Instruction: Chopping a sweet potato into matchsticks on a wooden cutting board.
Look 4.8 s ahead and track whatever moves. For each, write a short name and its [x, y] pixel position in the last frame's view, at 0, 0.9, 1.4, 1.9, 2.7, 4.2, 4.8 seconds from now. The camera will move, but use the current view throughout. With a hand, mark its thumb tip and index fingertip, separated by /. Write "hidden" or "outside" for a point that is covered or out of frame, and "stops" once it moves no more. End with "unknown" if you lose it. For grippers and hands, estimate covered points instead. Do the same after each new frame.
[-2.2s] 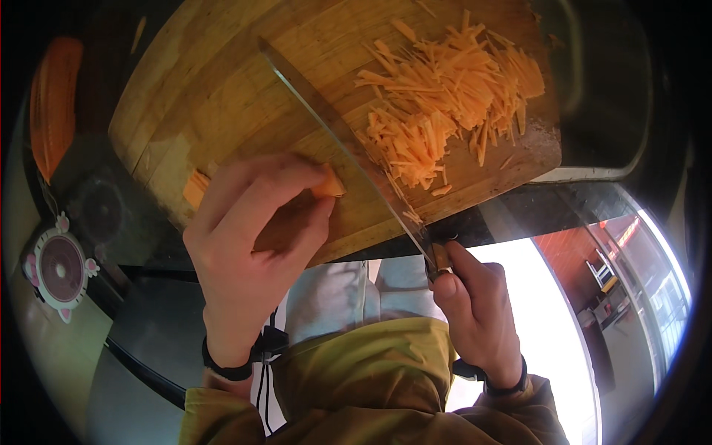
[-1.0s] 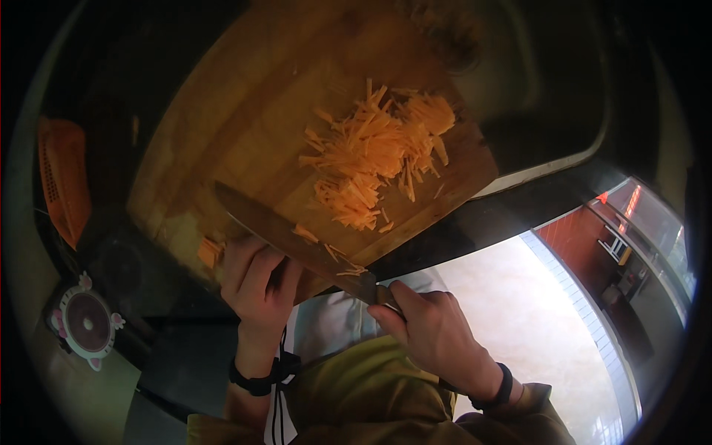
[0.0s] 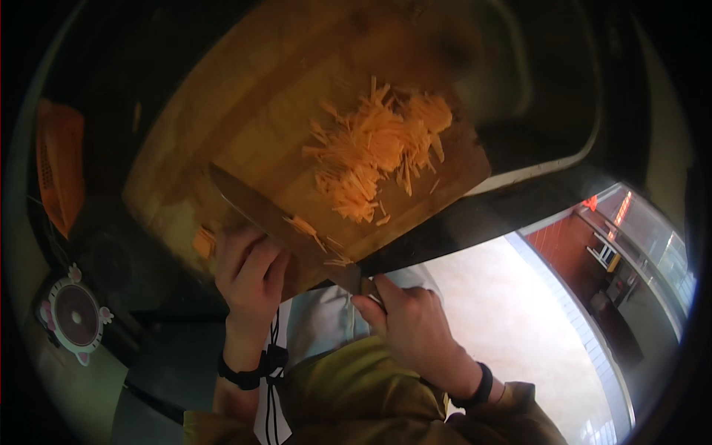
kitchen knife: [289, 234] [287, 235] [284, 237] [282, 232] [281, 224] [288, 223] [302, 206]
stack of sweet potato slices: [301, 227] [303, 228] [301, 228] [300, 227] [300, 222] [309, 225] [314, 220]
right hand: [349, 300]/[382, 299] [345, 306]/[377, 308] [341, 312]/[372, 310] [340, 302]/[375, 304] [332, 291]/[365, 298] [342, 292]/[368, 296] [350, 288]/[371, 301]

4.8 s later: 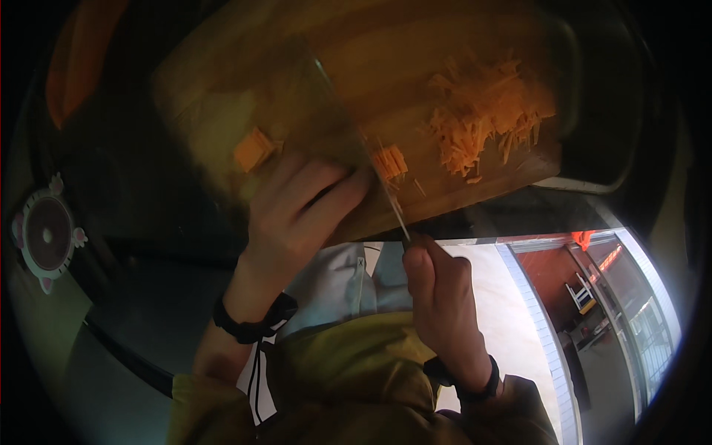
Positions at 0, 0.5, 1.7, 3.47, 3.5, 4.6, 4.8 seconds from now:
kitchen knife: [365, 149] [377, 137] [343, 178] [383, 132] [382, 131] [340, 169] [337, 171]
stack of sweet potato slices: [254, 150] [254, 150] [252, 153] [362, 179] [364, 177] hidden hidden
left hand: [345, 195]/[360, 172] [352, 186]/[361, 174] [259, 171]/[244, 140] [356, 202]/[348, 160] [354, 201]/[349, 161] [345, 200]/[348, 176] [341, 196]/[343, 179]
right hand: [398, 247]/[410, 266] [416, 239]/[403, 262] [396, 267]/[401, 278] [438, 237]/[449, 261] [436, 237]/[448, 262] [403, 269]/[424, 279] [401, 278]/[424, 285]

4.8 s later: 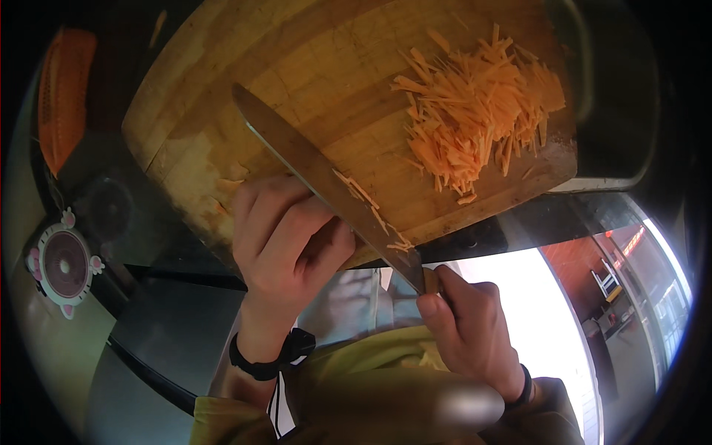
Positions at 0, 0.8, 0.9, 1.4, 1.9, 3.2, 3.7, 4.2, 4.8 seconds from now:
kitchen knife: [334, 189] [320, 204] [321, 191] [321, 192] [331, 186] [326, 186] [327, 185] [340, 172] [349, 162]
stack of sweet potato slices: hidden [352, 199] [356, 189] [363, 189] [369, 187] [366, 188] [370, 186] [381, 184] [384, 182]
left hand: [339, 217]/[335, 202] [338, 217]/[323, 198] [334, 217]/[320, 200] [335, 212]/[327, 198] [336, 215]/[334, 202] [337, 213]/[331, 198] [336, 221]/[333, 204] [349, 213]/[348, 200] [356, 209]/[345, 197]
right hand: [407, 300]/[435, 303] [388, 298]/[420, 301] [389, 287]/[422, 292] [397, 284]/[417, 286] [389, 287]/[419, 296] [379, 278]/[407, 286] [382, 279]/[406, 289] [390, 262]/[412, 273] [407, 265]/[422, 285]

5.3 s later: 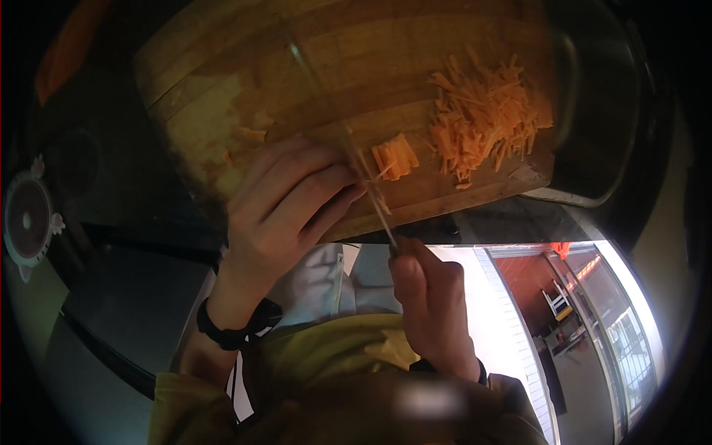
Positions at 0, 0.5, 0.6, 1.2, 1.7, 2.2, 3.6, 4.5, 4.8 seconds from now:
kitchen knife: [349, 145] [323, 154] [323, 155] [309, 163] [321, 160] [317, 159] [381, 107] [392, 113] [389, 110]
stack of sweet potato slices: [374, 165] [355, 172] [356, 172] [353, 173] [358, 172] [352, 168] [412, 148] stops
left hand: [350, 187]/[348, 172] [337, 194]/[338, 173] [335, 196]/[337, 175] [336, 201]/[335, 181] [330, 196]/[333, 180] [324, 196]/[328, 181] [374, 161]/[374, 150] [378, 168]/[380, 156] [377, 167]/[377, 156]
right hand: [389, 254]/[401, 278] [372, 265]/[395, 282] [372, 264]/[394, 280] [363, 269]/[389, 281] [359, 255]/[392, 268] [354, 243]/[384, 256] [414, 186]/[407, 224] stops

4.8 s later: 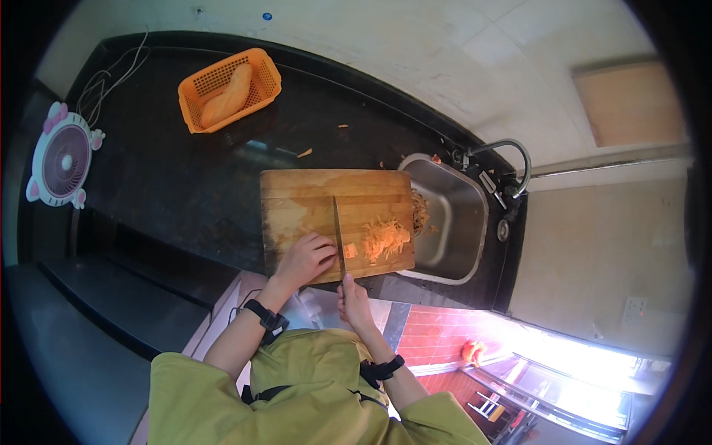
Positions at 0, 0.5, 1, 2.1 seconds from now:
kitchen knife: [338, 236] [329, 231] [353, 236] [355, 232]
large peeled sweet potato: [229, 97] [229, 97] [244, 93] [312, 215]
left hand: [331, 259]/[332, 253] [321, 231]/[318, 227] [248, 110]/[227, 94] [301, 242]/[297, 211]
right hand: [348, 273]/[340, 298] [335, 270]/[337, 275] [359, 269]/[352, 282] [359, 266]/[352, 283]

